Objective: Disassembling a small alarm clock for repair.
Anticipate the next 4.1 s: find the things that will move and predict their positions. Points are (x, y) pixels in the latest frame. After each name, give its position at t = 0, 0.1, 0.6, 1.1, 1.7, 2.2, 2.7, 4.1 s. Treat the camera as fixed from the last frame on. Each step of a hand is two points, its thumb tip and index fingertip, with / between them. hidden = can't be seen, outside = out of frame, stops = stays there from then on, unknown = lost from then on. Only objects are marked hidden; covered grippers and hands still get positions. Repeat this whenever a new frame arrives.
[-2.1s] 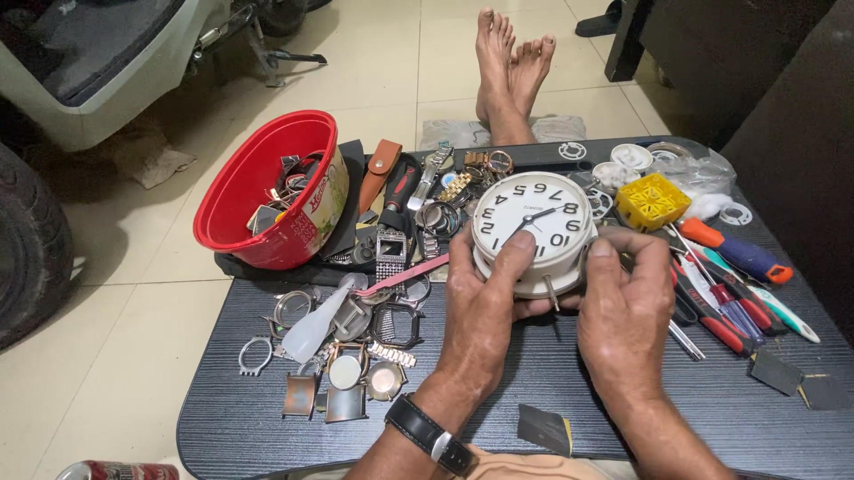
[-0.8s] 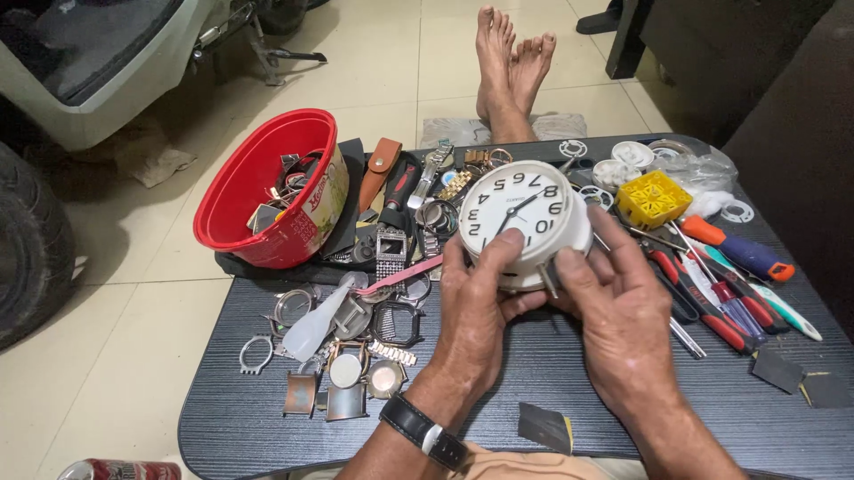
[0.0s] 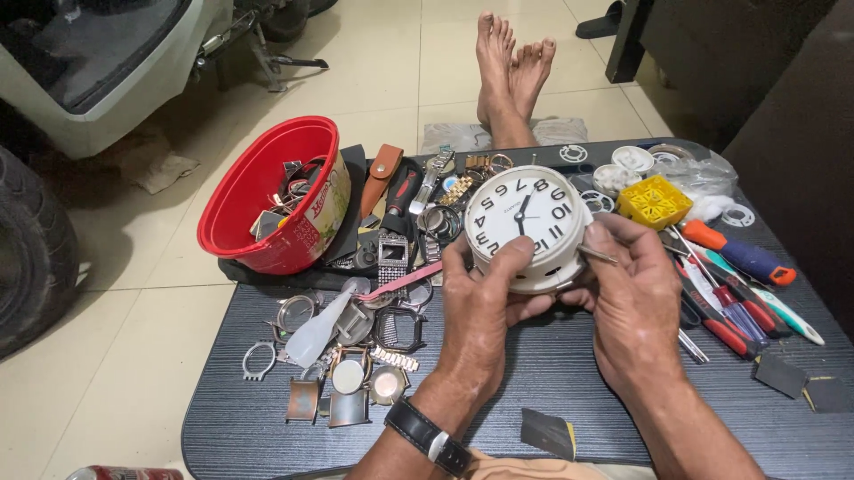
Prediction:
white alarm clock: (526, 225) (523, 228) (528, 230) (523, 234) (539, 241) (556, 251) (539, 238) (524, 228)
left hand: (521, 251)/(482, 229) (515, 249)/(479, 233) (516, 249)/(480, 230) (506, 249)/(503, 222) (518, 251)/(514, 228) (532, 266)/(535, 242) (523, 256)/(508, 221) (515, 246)/(480, 228)
right hand: (596, 234)/(595, 218) (586, 237)/(590, 221) (594, 248)/(600, 233) (585, 249)/(587, 225) (606, 209)/(577, 195) (610, 209)/(584, 188) (607, 226)/(579, 207) (592, 245)/(587, 254)

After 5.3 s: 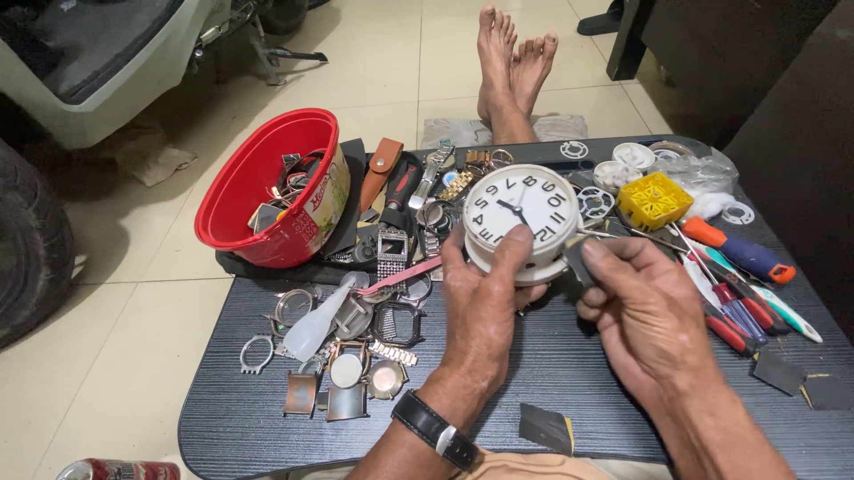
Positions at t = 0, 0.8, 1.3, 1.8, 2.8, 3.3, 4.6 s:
white alarm clock: (522, 221) (519, 222) (540, 220) (522, 222) stops
small dark sandpaper piece: (578, 263) (566, 254) (568, 259) (570, 264) (555, 258) (565, 250) (538, 252)
left hand: (519, 239)/(473, 217) (499, 234)/(479, 226) (545, 259)/(511, 229) (502, 242)/(499, 228) (512, 245)/(493, 216) (508, 243)/(492, 216) (507, 237)/(501, 226)
right hand: (599, 251)/(599, 248) (581, 244)/(590, 230) (611, 233)/(611, 231) (584, 257)/(591, 260) (577, 250)/(569, 264) (587, 244)/(584, 258) (563, 247)/(599, 232)

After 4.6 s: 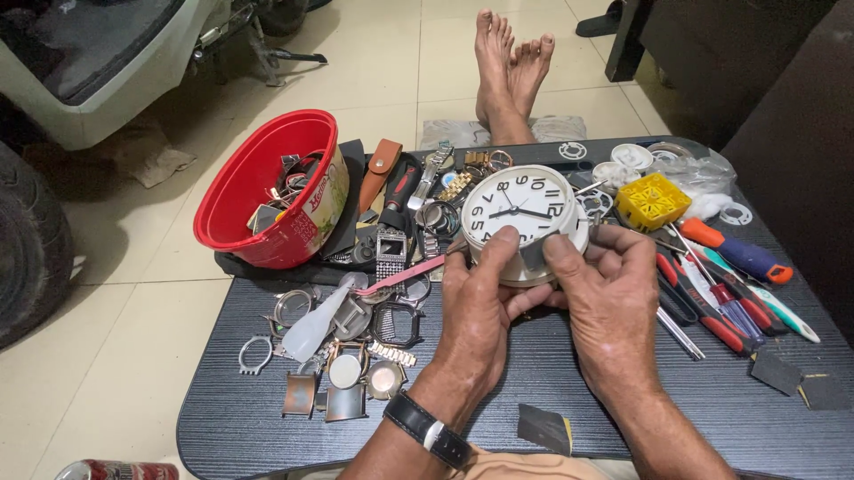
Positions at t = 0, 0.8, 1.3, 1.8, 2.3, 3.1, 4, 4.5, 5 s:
white alarm clock: (523, 223) (520, 220) (519, 217) (522, 220) (517, 220) (548, 230) (535, 230) stops
small dark sandpaper piece: (536, 253) (539, 261) (528, 273) (565, 252) (557, 254) (613, 241) (577, 255) (549, 259) (573, 243)
left hand: (504, 238)/(499, 227) (499, 234)/(499, 230) (513, 239)/(484, 216) (507, 236)/(490, 218) (497, 236)/(494, 229) (519, 246)/(464, 227) (512, 240)/(512, 234) (505, 235)/(502, 228) (513, 241)/(506, 230)
right hand: (561, 248)/(596, 233) (563, 255)/(589, 232) (548, 264)/(563, 260) (557, 263)/(584, 255) (555, 265)/(567, 259) (626, 233)/(620, 227) (591, 250)/(596, 225) (572, 251)/(594, 222) (595, 237)/(591, 215)

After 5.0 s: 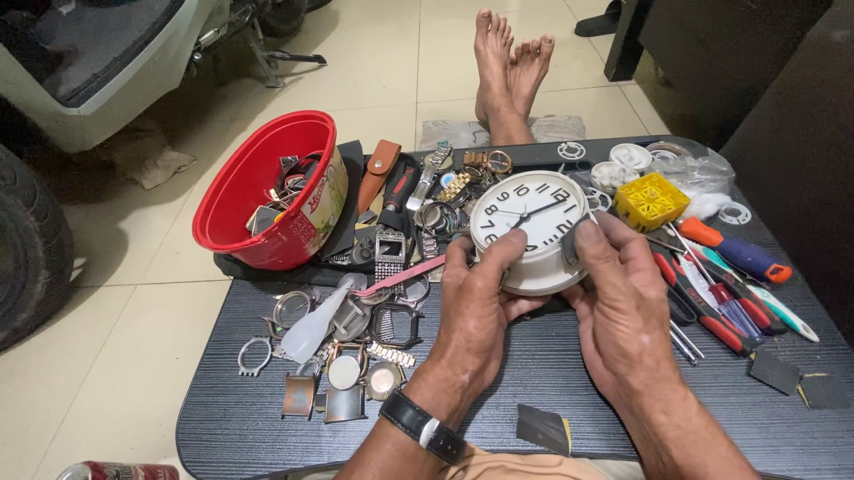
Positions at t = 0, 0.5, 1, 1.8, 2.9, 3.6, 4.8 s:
white alarm clock: (531, 229) (539, 238) (539, 228) (536, 226) (536, 231) (550, 227) (531, 224)
small dark sandpaper piece: (571, 244) hidden hidden (546, 261) hidden hidden (596, 260)
left hand: (512, 242)/(504, 230) (514, 250)/(512, 227) (524, 250)/(494, 235) (505, 236)/(488, 216) (508, 234)/(506, 226) (520, 236)/(504, 241) (517, 244)/(492, 217)
right hand: (593, 238)/(589, 215) (606, 207)/(579, 197) (619, 209)/(582, 206) (558, 256)/(604, 214) (599, 240)/(596, 220) (622, 230)/(612, 206) (612, 243)/(621, 231)

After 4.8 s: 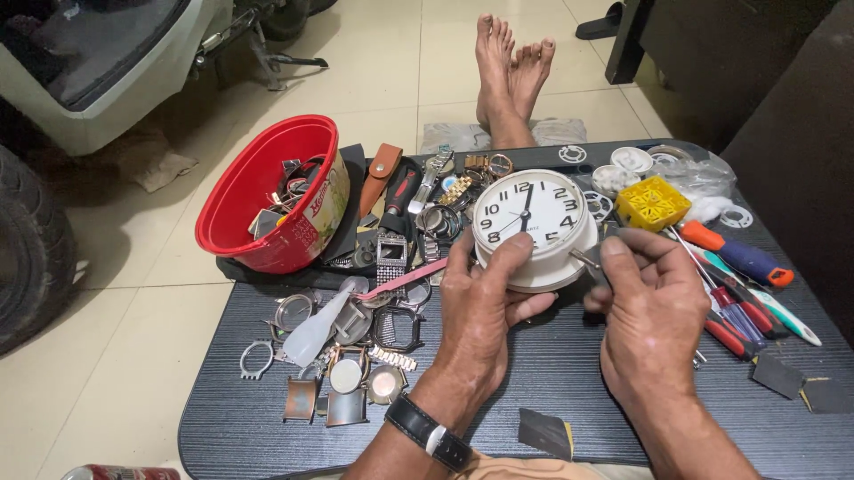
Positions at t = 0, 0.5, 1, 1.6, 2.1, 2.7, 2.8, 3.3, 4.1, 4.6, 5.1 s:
white alarm clock: (532, 227) (525, 226) (533, 230) (529, 229) (526, 225) (528, 230) (530, 228) (524, 228) (546, 241) (548, 247) (570, 271)
small dark sandpaper piece: (598, 263) (561, 277) (605, 232) (571, 247) (543, 260) (548, 277) (553, 278) (538, 288) hidden hidden hidden
left hand: (519, 247)/(493, 219) (518, 249)/(484, 219) (525, 251)/(485, 226) (523, 252)/(480, 221) (514, 246)/(485, 227) (489, 232)/(495, 240) (498, 239)/(492, 236) (515, 247)/(494, 224) (518, 254)/(507, 211) (520, 256)/(502, 212) (545, 279)/(531, 225)
right hand: (613, 246)/(623, 234) (577, 266)/(592, 243) (609, 238)/(627, 229) (589, 252)/(600, 243) (561, 256)/(584, 257) (569, 274)/(594, 228) (572, 271)/(592, 223) (552, 283)/(580, 225) (619, 217)/(592, 221) (619, 214)/(614, 219) (606, 201)/(592, 211)

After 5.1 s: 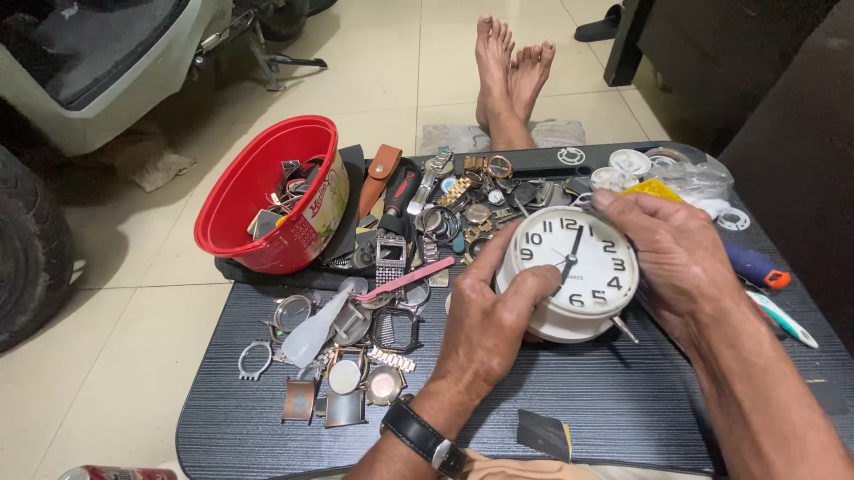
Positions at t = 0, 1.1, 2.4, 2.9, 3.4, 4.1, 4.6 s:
white alarm clock: (568, 272) (571, 281) (571, 282) (569, 283) (539, 250) stops
small dark sandpaper piece: hidden (608, 250) (620, 293) (597, 242) hidden hidden hidden
left hand: (543, 279)/(530, 226) (556, 286)/(526, 234) (542, 255)/(513, 240) (540, 257)/(514, 243) (501, 241)/(487, 221) (489, 238)/(472, 216) (488, 242)/(483, 219)
right hand: (604, 202)/(591, 212) (622, 250)/(623, 254) (634, 304)/(632, 288) (611, 240)/(610, 243) (608, 260)/(611, 264) (587, 273)/(583, 265) (583, 207)/(561, 227)

